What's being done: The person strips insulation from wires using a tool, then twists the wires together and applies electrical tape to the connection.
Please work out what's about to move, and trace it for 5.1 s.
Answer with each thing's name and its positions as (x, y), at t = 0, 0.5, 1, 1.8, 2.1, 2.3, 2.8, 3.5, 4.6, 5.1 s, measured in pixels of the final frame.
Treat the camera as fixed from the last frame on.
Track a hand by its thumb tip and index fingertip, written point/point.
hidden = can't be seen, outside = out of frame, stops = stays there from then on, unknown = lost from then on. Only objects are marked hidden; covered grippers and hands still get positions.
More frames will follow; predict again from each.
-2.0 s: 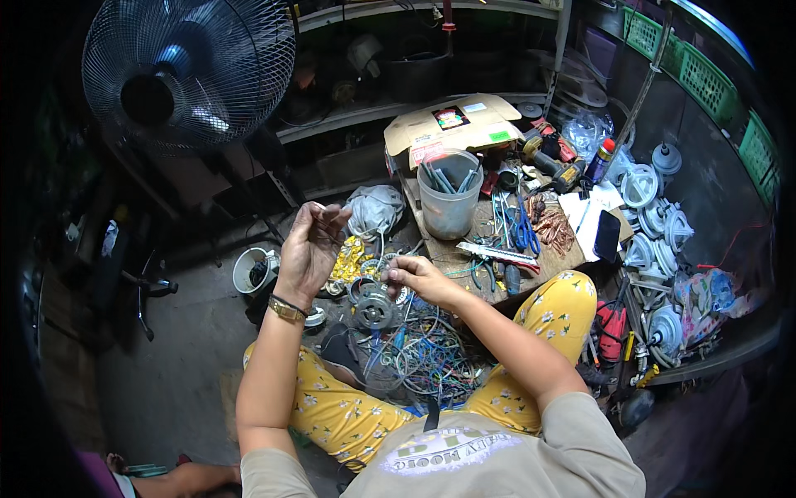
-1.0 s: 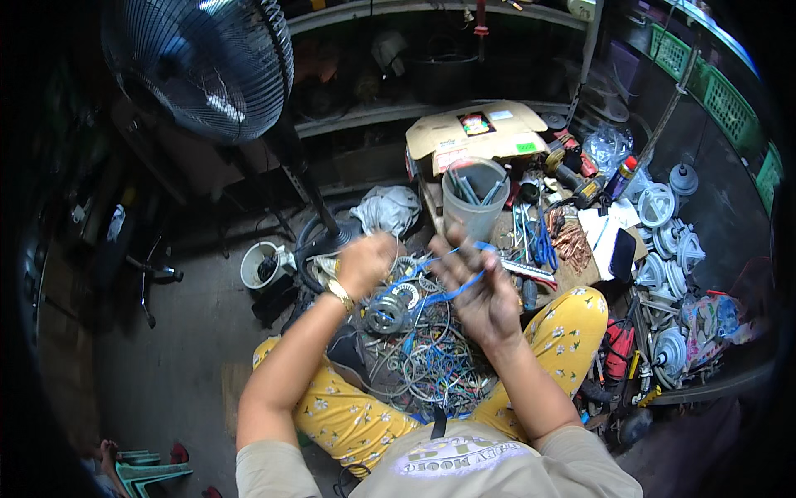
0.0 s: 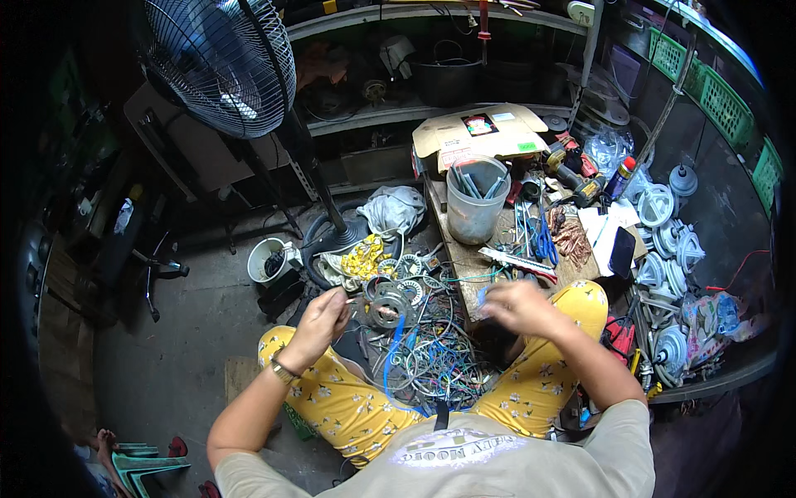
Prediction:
red utility knife: (519, 263) (519, 263) (519, 263) (519, 263) (519, 263) (506, 257) (511, 241) (470, 251) (434, 266) (430, 267)
blue insulated copper wire: (361, 296) (405, 272) (428, 298) (449, 300) (445, 270) (436, 269) (410, 278) (458, 234) (446, 231) (443, 233)
left hand: (341, 292)/(338, 318) (393, 277)/(388, 297) (355, 272)/(351, 250) (413, 311)/(409, 310) (411, 291)/(419, 298) (406, 289)/(416, 291) (401, 284)/(400, 274) (422, 272)/(428, 279) (420, 275)/(416, 275) (417, 281)/(413, 277)
right hand: (491, 308)/(492, 306) (410, 282)/(411, 261) (430, 279)/(427, 290) (482, 278)/(482, 279) (484, 231)/(487, 243) (518, 256)/(520, 251) (506, 253)/(510, 236) (452, 248)/(446, 253) (431, 273)/(426, 263) (429, 275)/(423, 266)

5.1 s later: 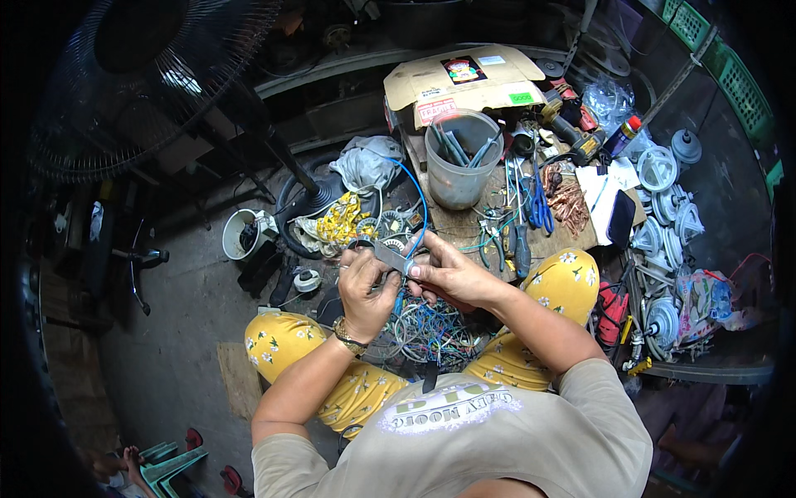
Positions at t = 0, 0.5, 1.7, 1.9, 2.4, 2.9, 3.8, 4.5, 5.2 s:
red utility knife: (410, 266) (413, 258) (413, 259) (415, 252) (434, 243) (434, 242) (526, 248) stops
blue insulated copper wire: (424, 214) (427, 214) (424, 217) (425, 215) (423, 248) (417, 253) (389, 279) (434, 258) (333, 267)
left hand: (396, 272)/(391, 270) (396, 274)/(394, 273) (398, 276)/(391, 279) (395, 278)/(389, 281) (380, 297)/(376, 297) (378, 304)/(374, 308) (381, 290)/(381, 288) (379, 299)/(373, 307) (202, 227)/(209, 248)
right hand: (410, 268)/(403, 253) (416, 259)/(411, 254) (415, 260)/(410, 252) (422, 251)/(417, 244) (438, 239)/(435, 231) (441, 238)/(437, 231) (393, 283)/(396, 287) (495, 169)/(488, 181) (432, 299)/(431, 284)

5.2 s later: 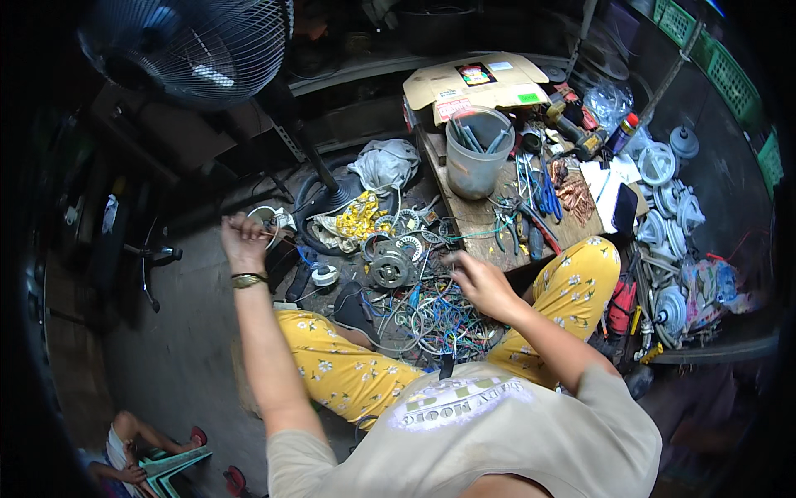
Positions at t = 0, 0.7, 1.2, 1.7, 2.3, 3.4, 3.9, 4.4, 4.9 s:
red utility knife: (537, 223) (537, 223) (537, 223) (537, 223) (537, 223) (461, 236) (420, 257) (420, 255) (421, 244)
blue insulated copper wire: (361, 244) (363, 258) (400, 237) (410, 226) (428, 220) (423, 233) stops
left hand: (230, 209)/(237, 228) (295, 204)/(306, 222) (380, 231)/(383, 206) (409, 240)/(413, 246) (422, 240)/(425, 246) (415, 250)/(420, 263) (414, 263)/(422, 268) (411, 266)/(415, 267) (408, 260)/(425, 257)
right hand: (453, 274)/(452, 260) (386, 274)/(375, 273) (408, 251)/(402, 259) (416, 230)/(420, 222) (436, 205)/(440, 208) (463, 228)/(465, 207) (425, 258)/(422, 251) (423, 257)/(423, 250) (425, 242)/(424, 235)

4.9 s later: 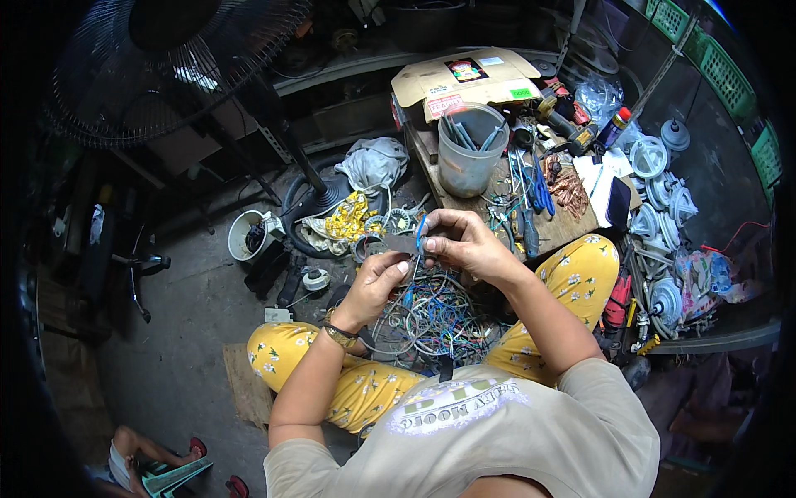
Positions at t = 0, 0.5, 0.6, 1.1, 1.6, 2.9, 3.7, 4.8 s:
red utility knife: (423, 250) (470, 217) (484, 228) (531, 218) stops
blue insulated copper wire: (419, 239) (405, 247) (407, 244) (421, 236) (424, 219) (402, 221) (401, 198) (390, 240)
left hand: (407, 266)/(424, 261) (399, 266)/(396, 280) (399, 261)/(396, 271) (411, 255)/(405, 254) (405, 246)/(413, 261) (382, 229)/(391, 238) (384, 226)/(395, 233) (383, 242)/(380, 240)
right hand: (425, 246)/(422, 239) (468, 218)/(465, 201) (488, 226)/(483, 214) (425, 223)/(424, 227) (446, 182)/(437, 190) (441, 164)/(427, 148) (427, 182)/(426, 175) (393, 255)/(389, 242)

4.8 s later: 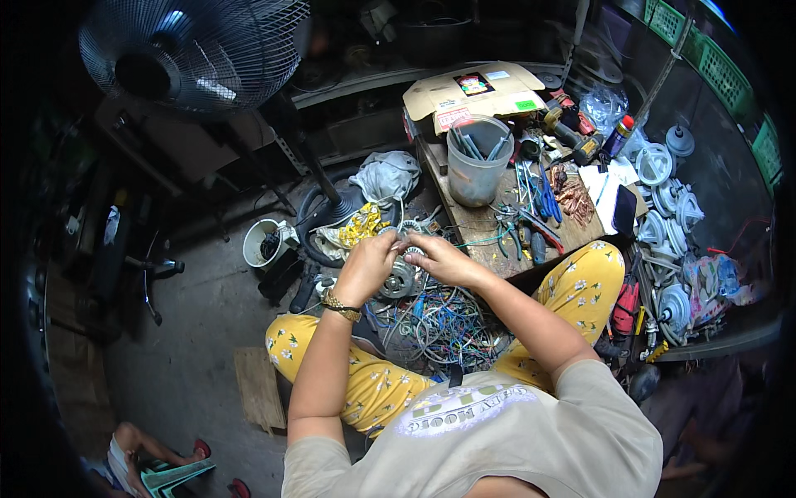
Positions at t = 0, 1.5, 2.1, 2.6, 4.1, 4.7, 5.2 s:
blue insulated copper wire: (402, 245) (393, 246) (410, 248) (413, 229) hidden hidden (409, 238)
left hand: (395, 247)/(392, 245) (359, 223)/(380, 229) (393, 222)/(406, 230) (397, 218)/(417, 214) (359, 213)/(360, 190) (378, 209)/(397, 185) (384, 206)/(427, 190)
right hand: (404, 259)/(400, 248) (398, 258)/(407, 244) (418, 259)/(425, 253) (406, 224)/(408, 232) (374, 213)/(375, 189) (383, 182)/(395, 158) (404, 159)/(430, 119)

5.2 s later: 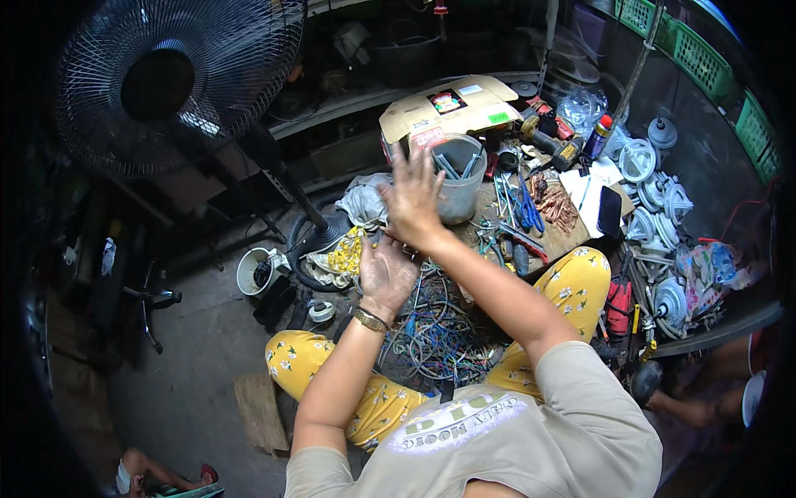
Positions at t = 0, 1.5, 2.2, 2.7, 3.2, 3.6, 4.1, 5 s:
red utility knife: (521, 237) (574, 188) (549, 190) (529, 166) (499, 176) (469, 188) (414, 242) (411, 248)
gray insulated wire: hidden (502, 191) (502, 187) (470, 197) (446, 193) (415, 206) (423, 216) (432, 207)
left hand: (360, 232)/(401, 213) (508, 209)/(502, 203) (487, 208)/(481, 206) (442, 247)/(434, 245) (396, 247)/(405, 233) (396, 247)/(399, 245) (398, 250)/(401, 247) (400, 254)/(404, 248)
right hand: (375, 185)/(398, 144) (574, 170)/(562, 170) (546, 160)/(537, 156) (512, 141)/(505, 144) (497, 129)/(498, 141) (461, 166)/(450, 172) (412, 241)/(405, 235) (407, 247)/(403, 240)

